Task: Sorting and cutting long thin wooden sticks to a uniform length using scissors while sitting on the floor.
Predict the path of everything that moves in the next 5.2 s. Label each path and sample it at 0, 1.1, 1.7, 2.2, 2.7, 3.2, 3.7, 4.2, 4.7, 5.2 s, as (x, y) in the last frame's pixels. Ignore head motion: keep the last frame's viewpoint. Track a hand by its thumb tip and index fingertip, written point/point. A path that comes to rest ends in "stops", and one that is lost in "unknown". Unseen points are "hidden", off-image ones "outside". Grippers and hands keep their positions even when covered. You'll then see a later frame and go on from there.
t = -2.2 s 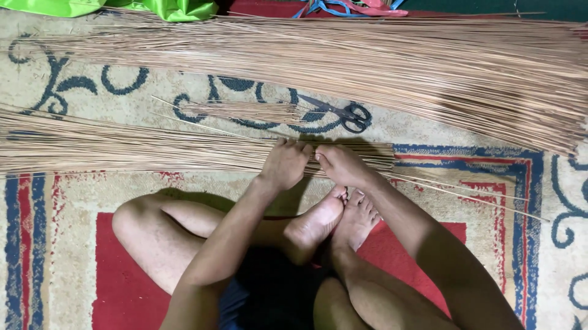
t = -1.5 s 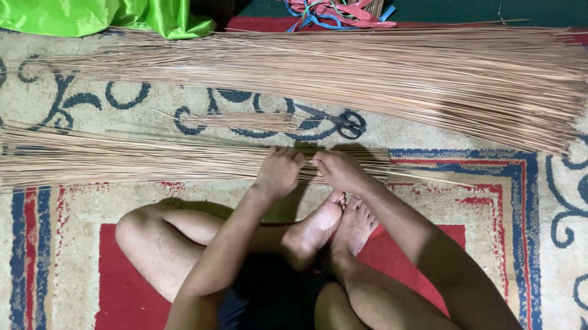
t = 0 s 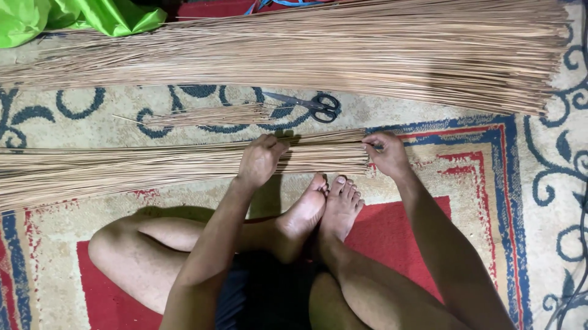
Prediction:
short stick piece: (142, 124) (142, 124) (134, 117) (114, 113) (145, 101) (109, 108) (88, 102) hidden hidden hidden
left hand: (285, 148)/(282, 151) (271, 154)/(268, 136) (154, 126)/(155, 122) (120, 115)/(114, 116) (145, 100)/(147, 104) (123, 111)/(123, 108) (96, 110)/(95, 112) (216, 122)/(212, 100) (219, 126)/(222, 113) (222, 92)/(219, 88)
right hand: (364, 148)/(363, 142) (363, 141)/(366, 124) (307, 126)/(305, 111) (258, 115)/(251, 99) (247, 121)/(242, 107) (236, 138)/(224, 94) (235, 125)/(222, 101) (255, 131)/(240, 94) (258, 128)/(250, 110) (277, 92)/(278, 87)

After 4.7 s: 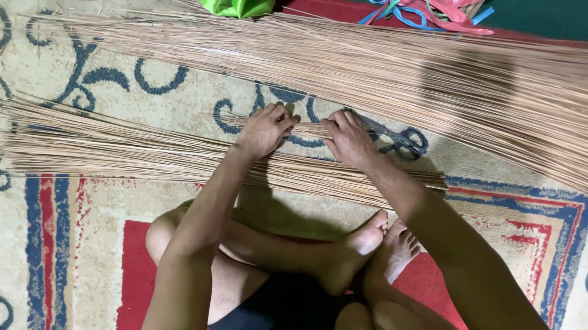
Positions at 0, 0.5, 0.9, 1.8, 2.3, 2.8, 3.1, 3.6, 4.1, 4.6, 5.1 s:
long thin wooden stick: hidden (324, 99) (342, 110) (310, 134) (290, 129) (273, 125) (276, 144) (279, 147) (279, 147) (278, 143) (276, 142)
left hand: (290, 133)/(296, 121) (301, 99)/(300, 96) (333, 110)/(332, 108) (339, 141)/(338, 141) (325, 141)/(321, 136) (311, 139)/(309, 137) (350, 153)/(348, 153) (349, 148)/(354, 150) (362, 153)/(370, 151) (362, 147)/(363, 145) (361, 144)/(362, 142)
right hand: (328, 142)/(325, 123) (355, 109)/(359, 105) (353, 113)/(358, 112) (386, 155)/(384, 149) (411, 158)/(408, 152) (418, 161)/(414, 155) (406, 164)/(401, 159) (437, 156)/(436, 147) (427, 168)/(426, 163) (441, 155)/(443, 150) (437, 149)/(443, 140)

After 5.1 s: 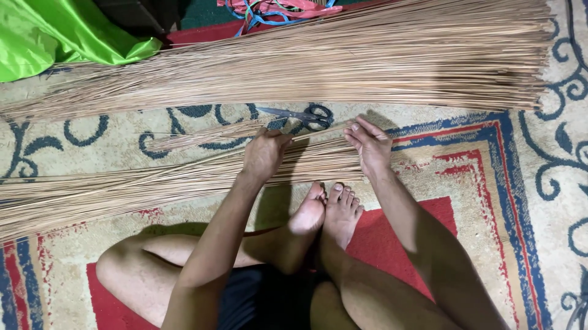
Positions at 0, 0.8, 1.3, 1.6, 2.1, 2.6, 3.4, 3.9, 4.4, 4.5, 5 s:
long thin wooden stick: (207, 159) (213, 155) (229, 161) (232, 155) (256, 157) (301, 155) (306, 158) (327, 159) (354, 159) (357, 160) (359, 163)
left hand: (288, 142)/(291, 140) (282, 144)/(278, 151) (299, 158)/(303, 162) (272, 155)/(275, 156) (289, 156)/(292, 161) (278, 162)/(281, 164) (300, 163)/(303, 165) (270, 162)/(271, 166) (281, 160)/(277, 146) (267, 167)/(252, 164) (264, 159)/(266, 146)
right hand: (355, 127)/(359, 118) (378, 125)/(382, 118) (325, 161)/(319, 157) (349, 151)/(344, 153) (321, 159)/(317, 154) (330, 161)/(325, 157) (323, 169)/(318, 167) (366, 160)/(360, 163) (300, 164)/(300, 168) (296, 159)/(296, 165) (296, 164)/(295, 168)

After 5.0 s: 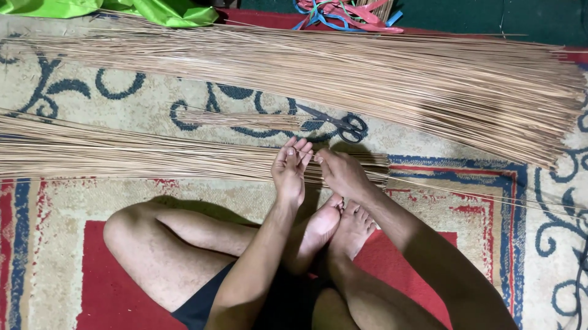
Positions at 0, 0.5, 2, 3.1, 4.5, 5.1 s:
black-handled scissors: (338, 123) (338, 123) (334, 131) (310, 135) (308, 135) (310, 126)
long thin wooden stick: (386, 176) (385, 177) (325, 171) (322, 170) (319, 171) (363, 201)
left hand: (289, 150)/(293, 138) (286, 149)/(289, 138) (297, 150)/(305, 145) (304, 152)/(312, 146) (301, 153)/(307, 146) (295, 152)/(300, 144)
right hand: (324, 164)/(321, 166) (326, 164)/(322, 163) (351, 147)/(353, 135) (329, 143)/(343, 136) (333, 144)/(339, 132) (335, 134)/(342, 124)

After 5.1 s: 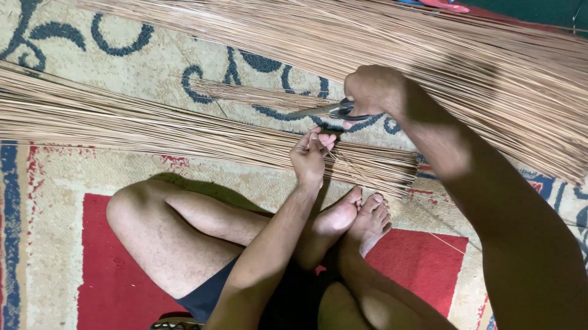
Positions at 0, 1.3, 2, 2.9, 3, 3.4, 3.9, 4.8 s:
black-handled scissors: (333, 109) (382, 109) stops
long thin wooden stick: (381, 197) (421, 179) (409, 151) (331, 131) (324, 133) (269, 126) (255, 129) hidden
left hand: (312, 136)/(318, 128) (248, 94)/(227, 99) (272, 117)/(276, 115) (260, 127)/(256, 122) (293, 135)/(286, 131) (312, 142)/(313, 142) (320, 142)/(318, 139) (266, 115)/(266, 108)
right hand: (357, 120)/(365, 109) (359, 153)/(356, 155) (386, 149)/(382, 148) (395, 148)/(391, 148) (379, 148)/(374, 148) (397, 151)/(387, 152) (409, 159)/(406, 152) (414, 161)/(428, 146)

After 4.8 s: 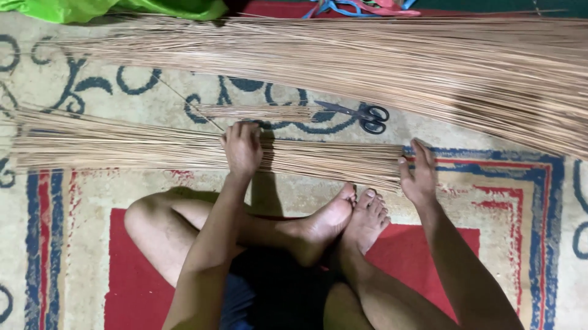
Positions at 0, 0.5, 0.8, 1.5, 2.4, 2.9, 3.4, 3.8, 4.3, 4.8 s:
short stick piece: (191, 105) (166, 104) (175, 99) hidden hidden hidden hidden hidden hidden hidden
long thin wooden stick: hidden hidden hidden hidden (285, 78) (241, 95) (204, 114) (214, 126) (214, 128) (230, 129)
left hand: (258, 135)/(256, 129) (206, 127)/(207, 129) (212, 115)/(217, 114) (260, 85)/(262, 82) (264, 78)/(265, 77) (287, 93)/(294, 93) (254, 118)/(259, 117) (312, 132)/(317, 136) (248, 135)/(249, 134) (300, 130)/(305, 133)
right hand: (402, 159)/(412, 142) (337, 144)/(337, 126) (298, 122)/(294, 106) (305, 87)/(306, 79) (308, 84)/(307, 80) (321, 96)/(318, 92) (364, 122)/(362, 119) (331, 137)/(329, 133) (378, 136)/(375, 132) (389, 140)/(385, 135)

